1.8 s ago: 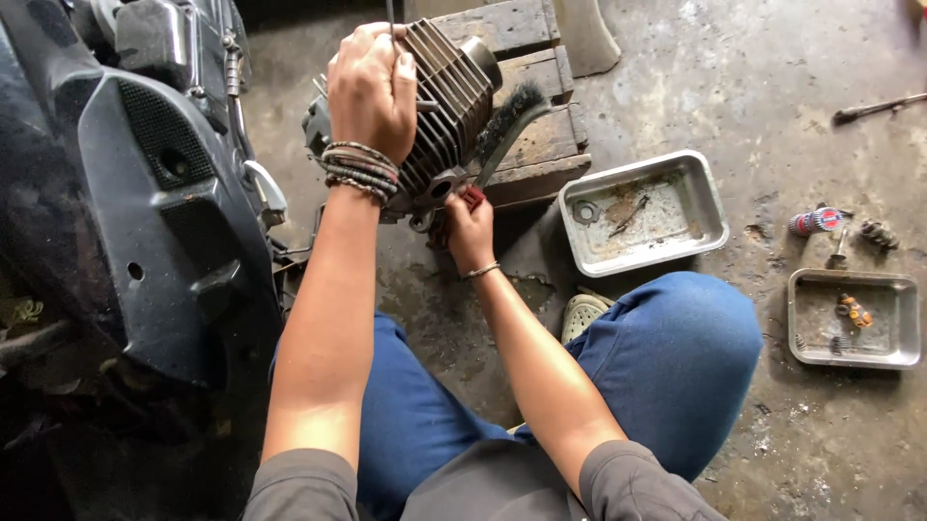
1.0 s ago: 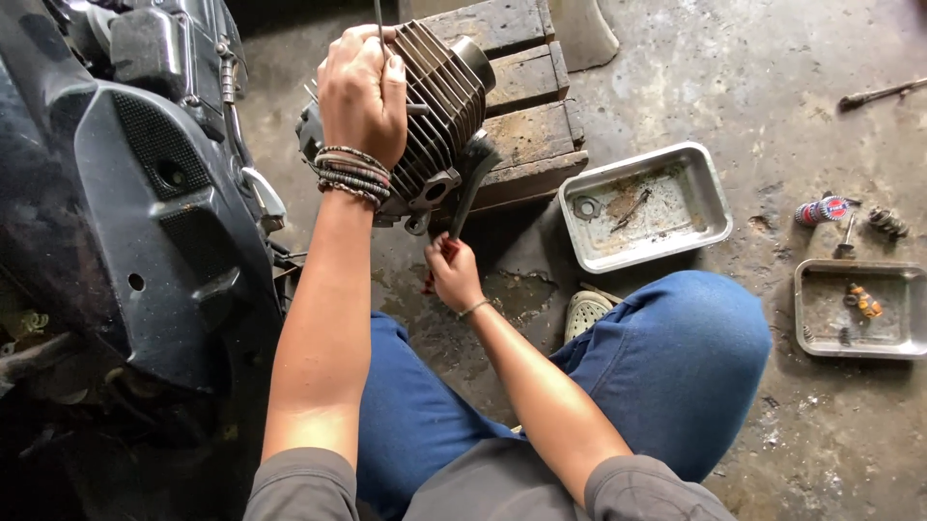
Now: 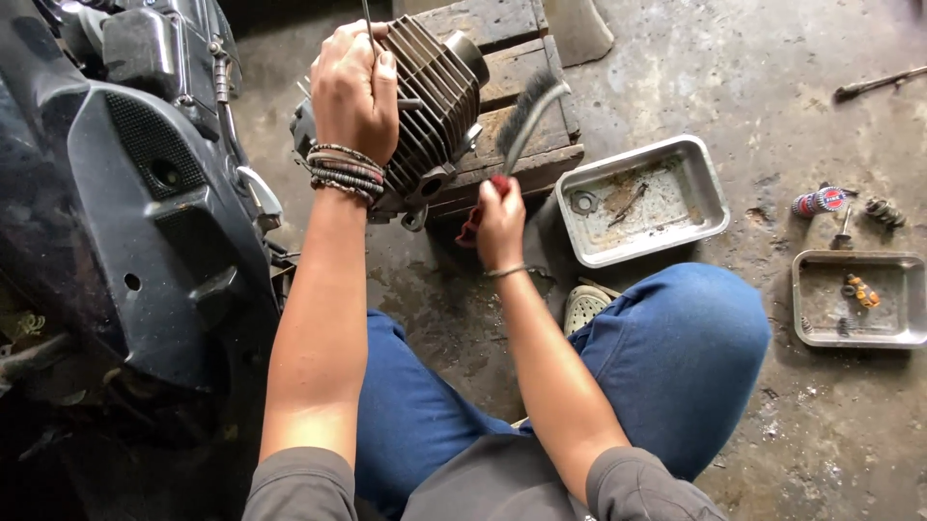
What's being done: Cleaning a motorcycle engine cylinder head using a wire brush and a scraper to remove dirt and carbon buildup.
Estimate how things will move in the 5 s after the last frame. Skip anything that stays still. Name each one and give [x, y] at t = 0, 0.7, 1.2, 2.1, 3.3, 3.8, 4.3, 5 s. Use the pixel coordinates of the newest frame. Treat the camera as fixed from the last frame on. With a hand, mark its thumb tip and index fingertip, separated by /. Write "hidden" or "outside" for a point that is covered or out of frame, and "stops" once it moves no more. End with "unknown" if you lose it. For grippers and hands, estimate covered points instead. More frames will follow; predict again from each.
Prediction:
finned engine cylinder head: [408, 110] [404, 110] [388, 116] [394, 105] stops
red-handled wire brush: [510, 162] [529, 143] [520, 123] stops
thin metal scraper: [371, 32] [483, 87] [563, 126] hidden hidden [587, 188] stops
left hand: [384, 54]/[391, 72] [377, 61]/[389, 89] [525, 203]/[518, 203] [446, 131]/[379, 35] [445, 127]/[383, 34] [445, 128]/[381, 36] [446, 124]/[381, 34] [446, 120]/[379, 39]
right hand: [489, 188]/[484, 189] [526, 165]/[543, 152] [550, 144]/[548, 114] [504, 153]/[478, 131] [501, 158]/[473, 126] [505, 161]/[476, 130] [502, 164]/[473, 133] [506, 162]/[479, 125]

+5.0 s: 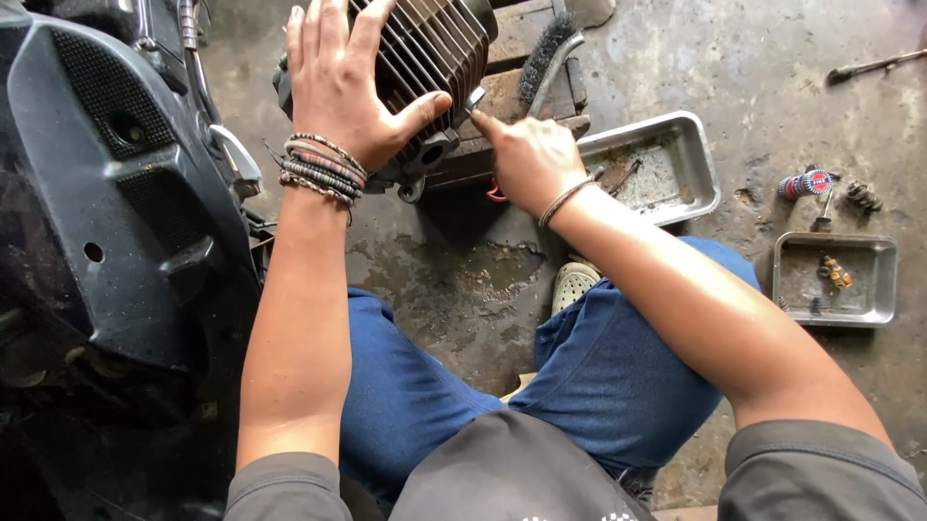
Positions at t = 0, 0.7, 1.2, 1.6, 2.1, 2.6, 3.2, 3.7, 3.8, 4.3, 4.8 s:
left hand: [451, 96]/outside [451, 100]/outside [450, 97]/outside [455, 131]/outside [443, 129]/outside [442, 134]/outside [455, 139]/[403, 12] [445, 137]/[399, 4] stops
right hand: [508, 145]/[481, 103] [511, 136]/[481, 95] [502, 155]/[476, 109] [500, 157]/[474, 101] [502, 149]/[472, 99] [501, 176]/[478, 108] [502, 161]/[483, 126] [507, 159]/[487, 113] [511, 154]/[486, 106] [504, 155]/[483, 107] [504, 156]/[485, 109]

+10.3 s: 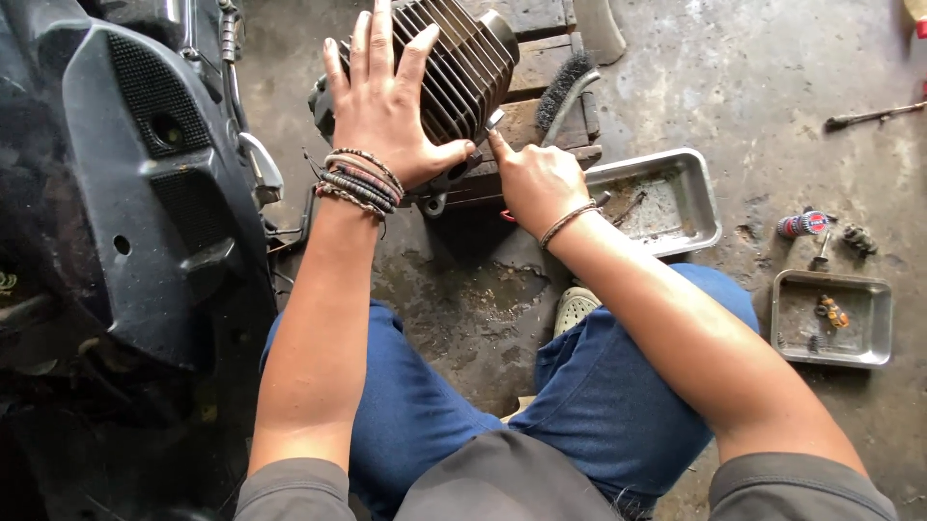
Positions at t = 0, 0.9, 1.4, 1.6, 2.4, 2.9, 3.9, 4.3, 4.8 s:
right hand: [515, 167]/[500, 122] [522, 165]/[504, 116] [535, 163]/[514, 114] [526, 164]/[505, 116] [525, 165]/[504, 118] [527, 163]/[507, 116] [518, 157]/[501, 116] [515, 165]/[504, 125] [531, 154]/[509, 107]

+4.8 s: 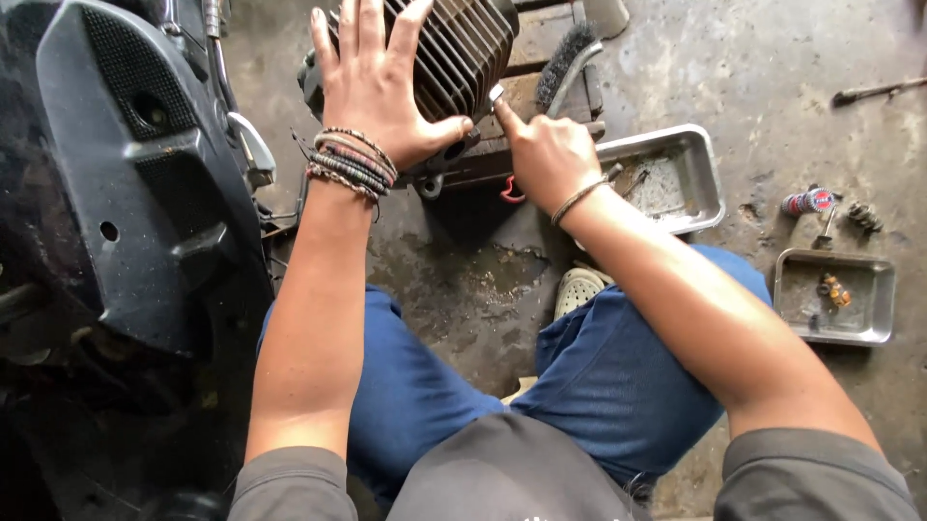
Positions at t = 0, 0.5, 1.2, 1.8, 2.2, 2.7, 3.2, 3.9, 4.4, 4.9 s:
thin metal scraper: [613, 172] [613, 174] [603, 176] [609, 158] [639, 153] [553, 41] [618, 44] outside outside outside
left hand: [461, 122]/outside [459, 124]/outside [456, 124]/outside [458, 121]/outside [469, 137]/outside [444, 124]/outside [440, 116]/outside [452, 122]/outside [407, 182]/[308, 61] [389, 148]/[318, 59]
right hand: [528, 136]/[503, 86] [527, 142]/[498, 92] [511, 152]/[485, 113] [516, 152]/[487, 104] [544, 136]/[518, 102] [566, 65]/[547, 57] outside/[526, 25] outside/[511, 32] outside/[521, 24] [505, 4]/[521, 45]

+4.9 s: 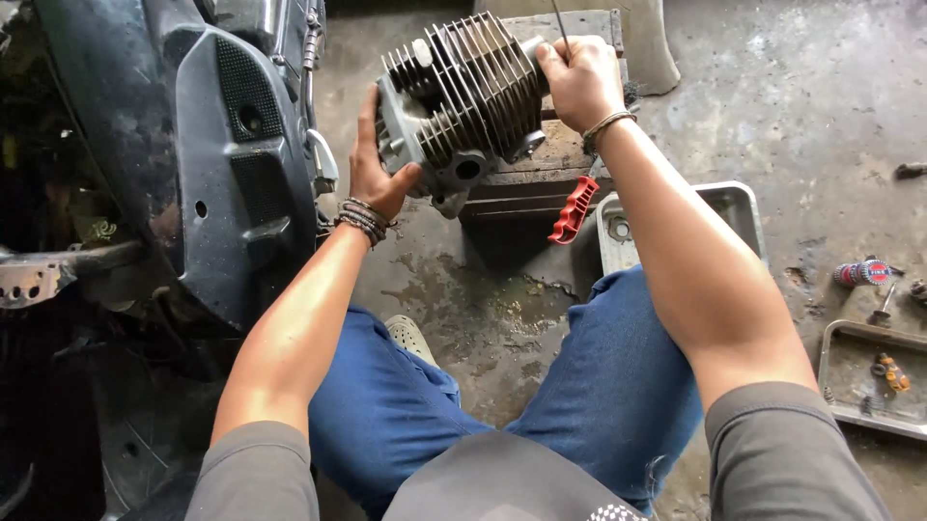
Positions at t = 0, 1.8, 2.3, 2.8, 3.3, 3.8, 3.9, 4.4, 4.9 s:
finned engine cylinder head: [461, 104] [481, 94] [488, 92] [480, 95] [479, 81] [482, 53] stops
thin metal scraper: [565, 43] hidden hidden hidden [563, 68] [575, 81] [574, 83] [583, 78] [597, 81]
left hand: [426, 166]/[378, 89] [448, 78]/[425, 66] [456, 61]/[418, 84] [459, 51]/[406, 90] [472, 53]/outside [494, 84]/[464, 7] [495, 85]/[466, 7] [494, 84]/[467, 13] [469, 69]/[459, 1]

